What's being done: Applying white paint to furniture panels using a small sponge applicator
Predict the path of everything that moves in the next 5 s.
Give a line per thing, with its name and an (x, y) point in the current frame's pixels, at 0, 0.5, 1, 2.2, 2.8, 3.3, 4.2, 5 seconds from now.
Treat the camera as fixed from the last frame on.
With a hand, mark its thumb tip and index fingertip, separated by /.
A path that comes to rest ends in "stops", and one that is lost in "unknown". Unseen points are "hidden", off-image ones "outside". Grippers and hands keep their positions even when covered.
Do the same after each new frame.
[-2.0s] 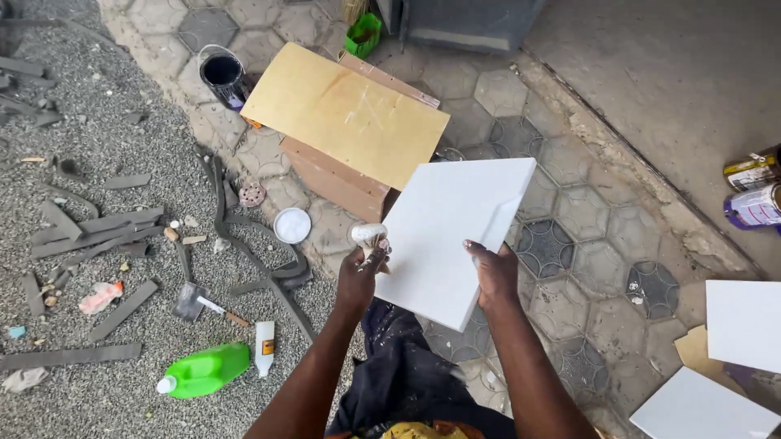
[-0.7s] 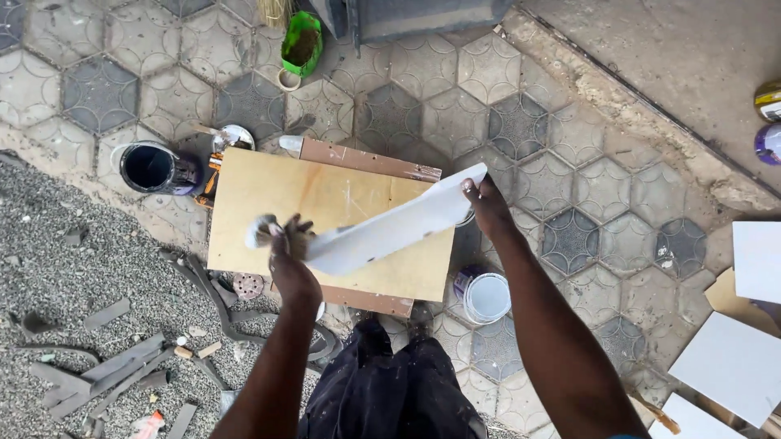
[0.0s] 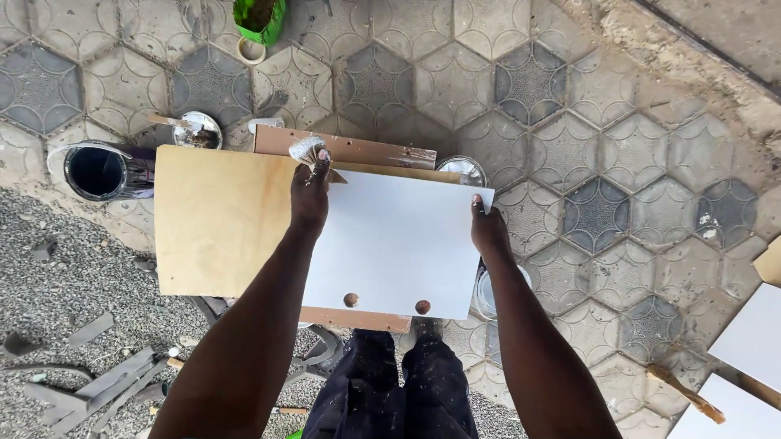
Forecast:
white panel with two round holes: (393, 244) (399, 244) (406, 242) (381, 263) stops
small round sponge applicator: (307, 151) (303, 196) (303, 197) (458, 294) (571, 329) (540, 321) (548, 322) (531, 316)
left hand: (326, 151)/(328, 176) (323, 195)/(328, 222) (323, 199)/(334, 226) (453, 326)/(447, 317) (542, 393)/(537, 382) (500, 338)/(484, 330) (492, 316)/(487, 313) (517, 320)/(519, 323)
right hand: (478, 194)/(485, 215) (377, 245)/(382, 213) (476, 247)/(477, 253) (457, 313)/(446, 312) (582, 339)/(568, 321) (546, 329)/(540, 323) (531, 318)/(534, 328) (511, 316)/(510, 316)

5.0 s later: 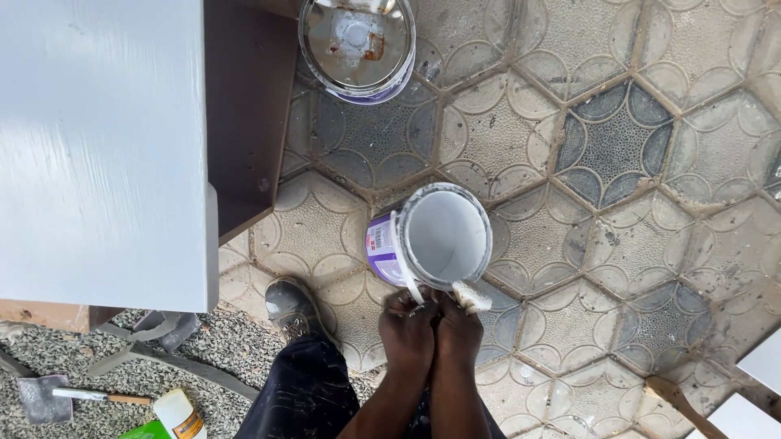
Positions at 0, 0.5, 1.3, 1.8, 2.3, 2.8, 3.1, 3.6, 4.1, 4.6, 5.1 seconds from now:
small round sponge applicator: (471, 296) (479, 280) (573, 302) (701, 352) (604, 297) (540, 272) (529, 269) (572, 279) (559, 271) (590, 273) (527, 254)
open purple can of white paint: (433, 238) (434, 221) (521, 228) (632, 244) (500, 229) (447, 207) (447, 206) (466, 214) (459, 211) stops
purple paint can with metal lid: (358, 46) (358, 46) (434, 128) (410, 174) stops
left hand: (435, 304)/(435, 309) (339, 233)/(348, 232) (410, 181)/(406, 161) (415, 260)/(382, 247) (397, 298)/(389, 281) (399, 296)/(395, 262) (399, 302)/(382, 246) (397, 288)/(404, 261) (405, 289)/(401, 257) (421, 295)/(403, 264) (403, 286)/(410, 274)
right hand: (434, 292)/(434, 293) (442, 297)/(454, 288) (534, 286)/(537, 283) (635, 333)/(662, 312) (548, 324)/(559, 281) (492, 283)/(505, 258) (477, 294)/(495, 246) (522, 310)/(528, 259) (508, 299)/(512, 250) (546, 265)/(567, 256) (550, 302)/(548, 277)

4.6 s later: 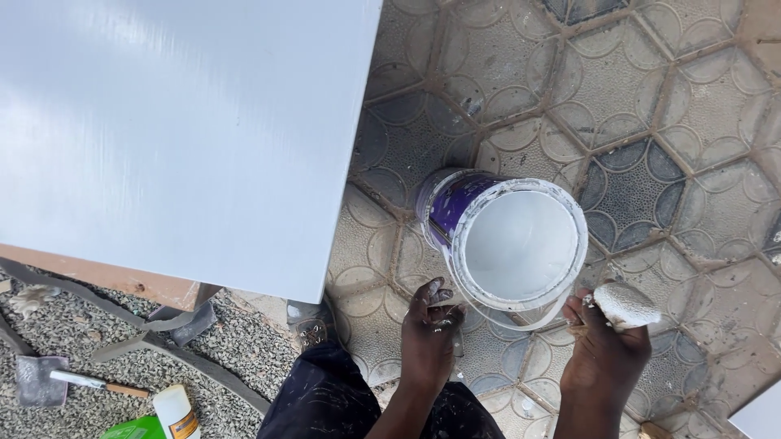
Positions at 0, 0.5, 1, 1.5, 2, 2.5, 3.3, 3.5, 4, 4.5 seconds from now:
small round sponge applicator: (626, 306) (578, 281) (537, 273) (525, 264) (514, 256) (503, 248) (506, 271) (500, 263) (485, 258) (503, 252)
left hand: (462, 310)/(443, 280) (446, 300)/(451, 290) (451, 296)/(459, 287) (466, 290)/(463, 300) (458, 292)/(453, 278) (451, 290)/(451, 272) (446, 288)/(453, 269) (445, 288)/(444, 267) (445, 285)/(458, 273) (446, 284)/(454, 274)
right hand: (585, 295)/(604, 289) (599, 326)/(596, 304) (550, 284)/(561, 259) (497, 214)/(498, 213) (500, 214)/(500, 216) (523, 241)/(515, 232) (509, 246)/(510, 251) (500, 241)/(510, 242) (486, 245)/(498, 250) (517, 246)/(511, 234)

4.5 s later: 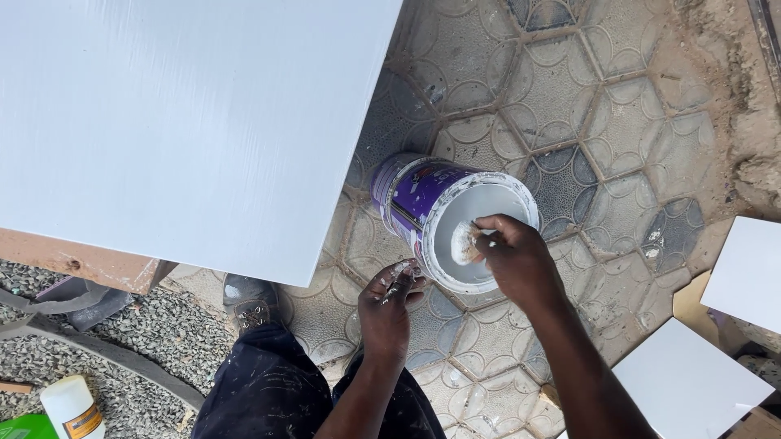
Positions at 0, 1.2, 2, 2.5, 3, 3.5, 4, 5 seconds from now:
small round sponge applicator: (464, 243) (469, 238) (454, 248) (445, 248) (463, 254) (463, 244) (464, 235) (479, 253)
right hand: (478, 239)/(471, 227) (490, 228)/(486, 224) (464, 235)/(459, 237) (457, 241)/(454, 236) (479, 251)/(468, 240) (458, 208)/(457, 218) (484, 231)/(481, 224) (480, 227)/(472, 230)

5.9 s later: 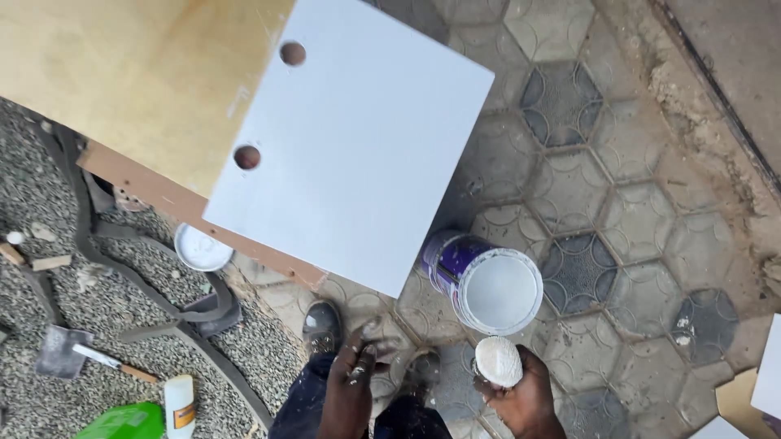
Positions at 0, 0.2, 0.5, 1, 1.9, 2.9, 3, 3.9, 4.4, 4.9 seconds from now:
white panel with two round holes: (350, 137) (350, 137) (350, 146) (310, 143) (309, 149) (295, 141) (291, 135) (270, 120) (289, 128) (293, 125)
small round sponge applicator: (498, 361) (483, 345) (469, 324) (456, 318) (433, 314) (416, 306) (410, 303) (399, 294) (385, 287) (376, 285)
thin yellowish plywood sheet: (146, 73) (146, 73) (146, 73) (134, 1) outside stops
left hand: (370, 348)/(379, 321) (358, 302)/(358, 296) (348, 271)/(358, 262) (264, 256)/(293, 274) (274, 267)/(263, 279) (172, 206)/(178, 206) (168, 204)/(179, 200) (177, 103)/(137, 99) (211, 111)/(190, 114) (217, 110)/(192, 113)
right hand: (517, 346)/(496, 348) (505, 330)/(481, 328) (491, 309)/(469, 306) (477, 303)/(462, 298) (448, 299)/(448, 307) (433, 291)/(421, 289) (427, 288)/(418, 294) (415, 285)/(400, 289) (402, 277)/(389, 280) (391, 273)/(375, 278)

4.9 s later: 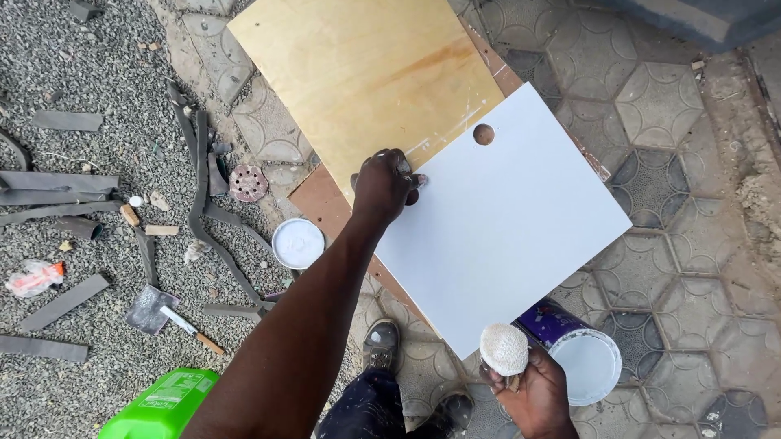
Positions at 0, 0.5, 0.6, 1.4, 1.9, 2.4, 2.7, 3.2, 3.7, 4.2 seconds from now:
white panel with two round holes: (498, 219) (494, 218) (494, 218) (494, 218) (486, 224) (484, 221) stops
small round sponge applicator: (504, 349) (501, 342) (499, 343) (528, 359) (538, 326) (544, 296) (521, 307) (498, 312) (544, 280) (649, 205)
left hand: (419, 180)/(402, 180) (391, 165)/(399, 173) (395, 165)/(403, 173) (337, 243)/(337, 245) (361, 225)/(369, 242) (402, 222)/(359, 230) stops
right hand: (525, 345)/(500, 341) (521, 340)/(503, 339) (520, 338)/(502, 339) (547, 359)/(525, 358) (555, 339)/(542, 323) (554, 307)/(559, 296) (516, 312)/(524, 294) (503, 325)/(496, 313) (545, 282)/(548, 272) (648, 207)/(655, 198)

